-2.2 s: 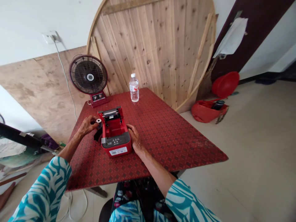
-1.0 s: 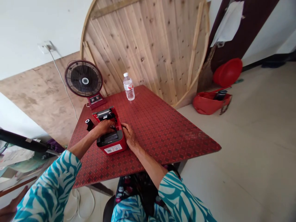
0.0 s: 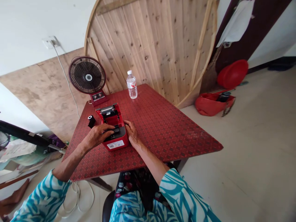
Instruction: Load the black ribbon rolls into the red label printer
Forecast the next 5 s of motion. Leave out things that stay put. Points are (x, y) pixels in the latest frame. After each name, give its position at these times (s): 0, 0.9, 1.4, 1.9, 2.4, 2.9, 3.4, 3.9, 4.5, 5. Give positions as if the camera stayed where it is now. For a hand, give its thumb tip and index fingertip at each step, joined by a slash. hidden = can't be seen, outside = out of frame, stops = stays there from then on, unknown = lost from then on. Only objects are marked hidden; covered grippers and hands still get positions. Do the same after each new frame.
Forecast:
left hand: (113, 131)/(116, 129) (111, 129)/(114, 128) (116, 145)/(120, 143) (116, 147)/(119, 141) (113, 148)/(116, 142) (104, 136)/(107, 131) (99, 134)/(105, 131) (105, 130)/(104, 121) (103, 134)/(104, 126) (104, 136)/(106, 125)
right hand: (126, 125)/(122, 122) (126, 125)/(122, 122) (127, 125)/(122, 122) (124, 112)/(123, 111) (122, 117)/(121, 118) (123, 121)/(121, 117) (122, 122)/(119, 116) (121, 123)/(120, 116) (126, 127)/(125, 124) (127, 127)/(125, 124)

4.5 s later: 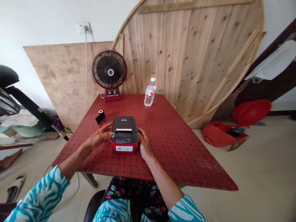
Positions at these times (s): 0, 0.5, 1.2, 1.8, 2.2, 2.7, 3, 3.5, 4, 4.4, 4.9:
black ribbon roll with white core: hidden (123, 127) (124, 128) (125, 129) (125, 129) (103, 125) (92, 127) (93, 117) (99, 118) stops
left hand: (113, 132)/(114, 123) (113, 134)/(117, 123) (122, 123)/(126, 122) (123, 129)/(127, 128) (124, 130)/(127, 127) (103, 125)/(104, 123) (96, 128)/(95, 124) (98, 119)/(96, 116) (98, 112)/(99, 112) (104, 113)/(105, 114) (100, 106)/(105, 109)

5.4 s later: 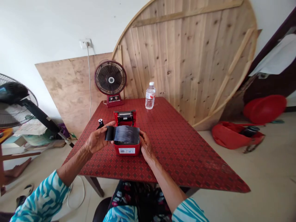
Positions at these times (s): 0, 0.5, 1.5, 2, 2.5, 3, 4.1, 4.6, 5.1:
black ribbon roll with white core: (110, 133) (115, 125) (127, 130) (127, 131) (128, 133) (127, 133) (124, 134) hidden hidden
left hand: (109, 129)/(115, 123) (116, 127)/(119, 120) (129, 134)/(131, 130) (125, 133)/(128, 131) (125, 136)/(127, 135) (128, 148)/(131, 146) (125, 150)/(129, 145) (125, 150)/(130, 145) (118, 141)/(118, 132)
right hand: (139, 135)/(136, 131) (139, 135)/(136, 131) (139, 135)/(136, 130) (139, 135)/(136, 130) (139, 135)/(136, 130) (139, 136)/(136, 131) (142, 116)/(136, 118) (138, 120)/(135, 124) (137, 129)/(135, 124)

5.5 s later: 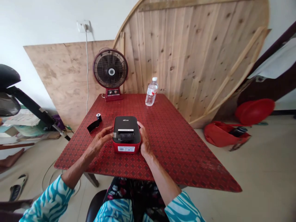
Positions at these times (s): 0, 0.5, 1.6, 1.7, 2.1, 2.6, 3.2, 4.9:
black ribbon roll with white core: hidden hidden (125, 130) (125, 130) (125, 130) (126, 126) (124, 127) (106, 114)
left hand: (111, 133)/(112, 127) (115, 134)/(115, 127) (115, 136)/(115, 131) (115, 136)/(115, 131) (115, 132)/(114, 127) (121, 127)/(122, 127) (123, 128)/(125, 126) (107, 116)/(106, 111)

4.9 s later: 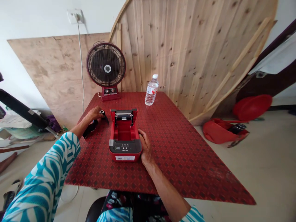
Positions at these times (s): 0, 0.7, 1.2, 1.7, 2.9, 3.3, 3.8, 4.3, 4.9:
black ribbon roll with white core: (94, 125) (93, 124) (94, 145) (116, 170) (126, 134) (125, 144) (126, 137) (128, 138) (126, 136)
left hand: (104, 117)/(102, 112) (96, 124)/(95, 121) (98, 140)/(99, 137) (110, 148)/(120, 148) (124, 134)/(126, 128) (120, 137)/(122, 131) (125, 137)/(129, 132) (121, 137)/(128, 134) (121, 136)/(127, 135)

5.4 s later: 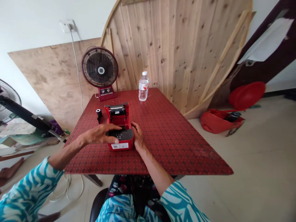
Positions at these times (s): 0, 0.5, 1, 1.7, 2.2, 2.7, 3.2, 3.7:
left hand: (118, 141)/(122, 129) (115, 142)/(119, 133) (114, 135)/(117, 133) (113, 131)/(116, 131) (112, 130)/(115, 130) (113, 131)/(115, 130) (112, 130)/(114, 130) (112, 128)/(114, 125)

